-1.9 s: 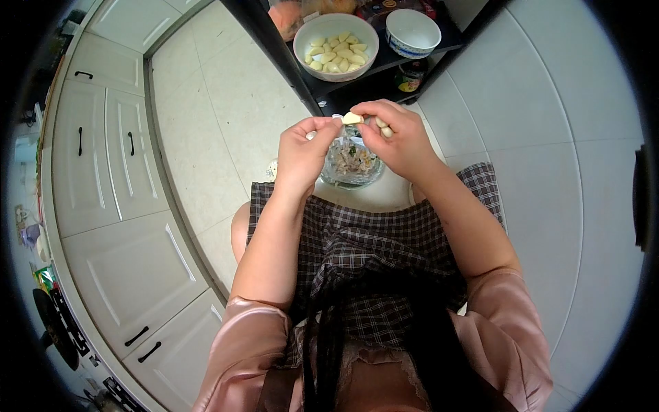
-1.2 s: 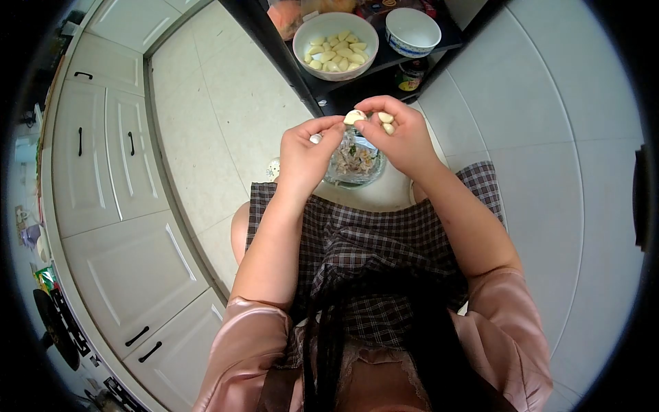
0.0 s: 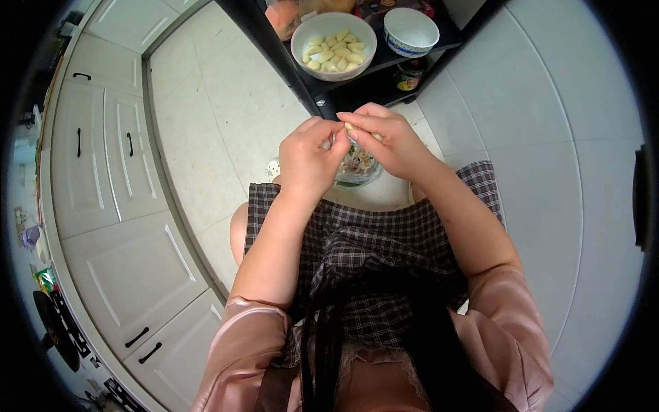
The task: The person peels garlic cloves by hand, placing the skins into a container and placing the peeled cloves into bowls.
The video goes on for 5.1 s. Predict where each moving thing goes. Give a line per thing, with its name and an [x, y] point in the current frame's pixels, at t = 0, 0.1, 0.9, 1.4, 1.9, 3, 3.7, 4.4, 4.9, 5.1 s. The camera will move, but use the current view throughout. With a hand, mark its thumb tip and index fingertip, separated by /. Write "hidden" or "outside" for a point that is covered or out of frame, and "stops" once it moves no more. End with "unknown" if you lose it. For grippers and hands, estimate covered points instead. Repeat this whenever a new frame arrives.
bunch of peeled garlic cloves: [377, 136] [377, 135] [382, 124] [382, 122] [381, 120] [376, 137] hidden hidden [374, 121] [374, 121]
left hand: [342, 132]/[340, 129] [342, 132]/[339, 129] [339, 131]/[338, 128] [344, 134]/[341, 132] [334, 133]/[333, 134] [339, 134]/[339, 136] [324, 123]/[331, 125] [349, 134]/[343, 127] [344, 130]/[341, 128] [337, 125]/[335, 124]
right hand: [356, 134]/[344, 118] [355, 136]/[342, 120] [358, 125]/[352, 112] [359, 132]/[353, 121] [361, 123]/[351, 114] [355, 142]/[350, 127] [363, 125]/[350, 113] [363, 119]/[354, 111] [357, 127]/[347, 116] [356, 126]/[347, 114]

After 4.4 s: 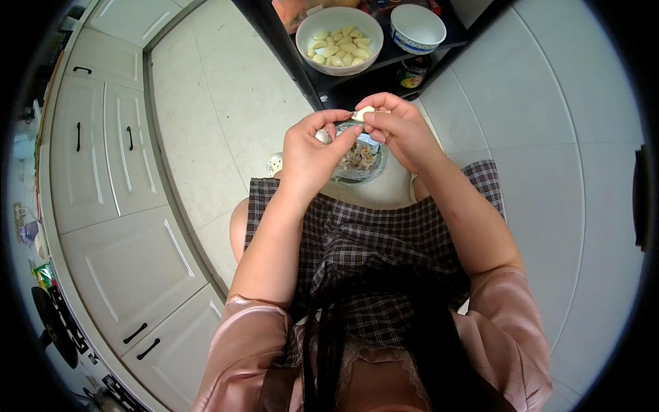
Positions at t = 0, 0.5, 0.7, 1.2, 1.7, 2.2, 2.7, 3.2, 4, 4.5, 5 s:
pale garlic clove: [364, 113] [360, 116] [359, 116] [358, 119] [383, 44] hidden hidden hidden hidden hidden hidden
bunch of peeled garlic cloves: hidden [381, 116] [380, 116] [381, 115] [393, 58] hidden hidden hidden hidden hidden hidden
white garlic clove: [322, 136] [321, 136] [315, 133] [319, 135] [340, 139] [342, 142] [343, 145] [331, 138] [342, 130] [359, 108] [356, 110]
left hand: [354, 129]/[348, 122] [349, 125]/[347, 123] [343, 120]/[341, 119] [344, 121]/[343, 121] [367, 131]/[363, 137] [375, 138]/[375, 145] [369, 139]/[364, 147] [349, 130]/[350, 136] [328, 98]/[350, 112] [347, 110]/[356, 117] [349, 119]/[346, 114]
right hand: [369, 114]/[360, 106] [363, 122]/[353, 111] [362, 121]/[352, 109] [365, 115]/[354, 111] [389, 58]/[381, 36] [367, 50]/[373, 9] [353, 81]/[342, 69] [354, 129]/[346, 127] [342, 139]/[335, 120] [365, 118]/[357, 100] [359, 121]/[355, 104]

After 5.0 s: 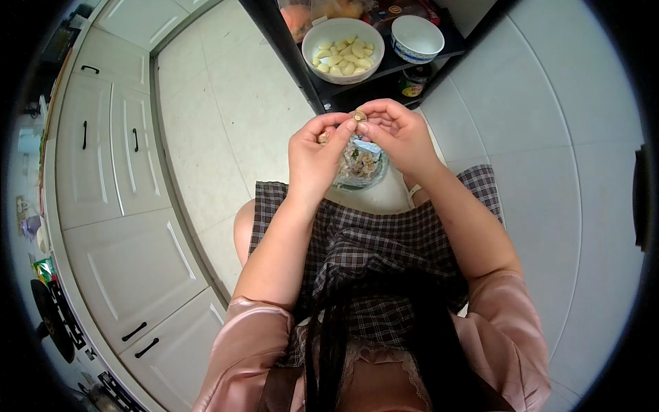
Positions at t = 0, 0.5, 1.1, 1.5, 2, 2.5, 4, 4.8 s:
right hand: [362, 126]/[358, 110] [358, 133]/[355, 112] [365, 132]/[363, 120] [358, 132]/[359, 122] [363, 126]/[355, 110] [358, 135]/[348, 119] [360, 131]/[355, 116] [361, 130]/[353, 114]

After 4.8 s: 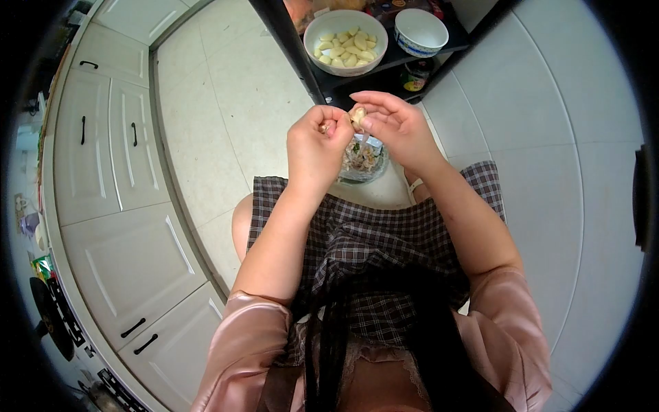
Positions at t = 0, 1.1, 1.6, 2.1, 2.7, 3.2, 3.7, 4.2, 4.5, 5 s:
unpeeled garlic clove: [323, 128] [316, 128] [307, 131] [315, 131] [323, 132] [324, 136] [324, 135] [325, 134] [322, 133] hidden
left hand: [347, 121]/[345, 122] [338, 117]/[338, 117] [323, 116]/[328, 115] [355, 128]/[352, 124] [344, 127]/[344, 130] [350, 134]/[348, 136] [351, 125]/[353, 122] [348, 129]/[346, 133] stops
right hand: [364, 121]/[356, 105] [369, 117]/[357, 109] [367, 120]/[363, 108] [367, 126]/[362, 109] [368, 128]/[361, 110] [365, 130]/[358, 115] [371, 120]/[364, 106] [366, 125]/[360, 116] [369, 120]/[360, 113] [377, 112]/[365, 107]

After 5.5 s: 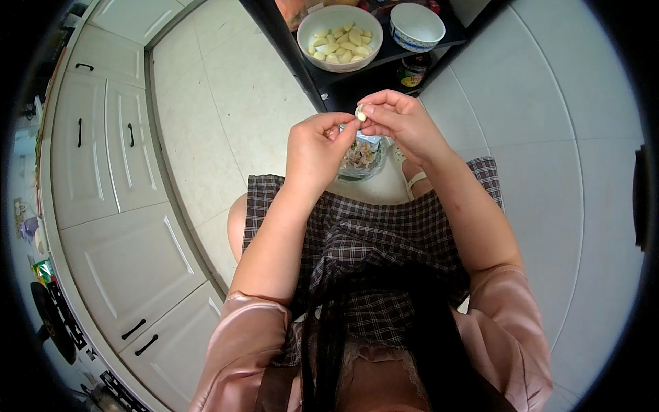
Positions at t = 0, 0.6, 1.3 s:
white garlic clove: [360, 113] [356, 116] [369, 73]
left hand: [356, 125]/[352, 121] [339, 120]/[337, 122] [338, 122]/[345, 115]
right hand: [367, 106]/[361, 106] [359, 114]/[354, 107] [371, 81]/[366, 67]

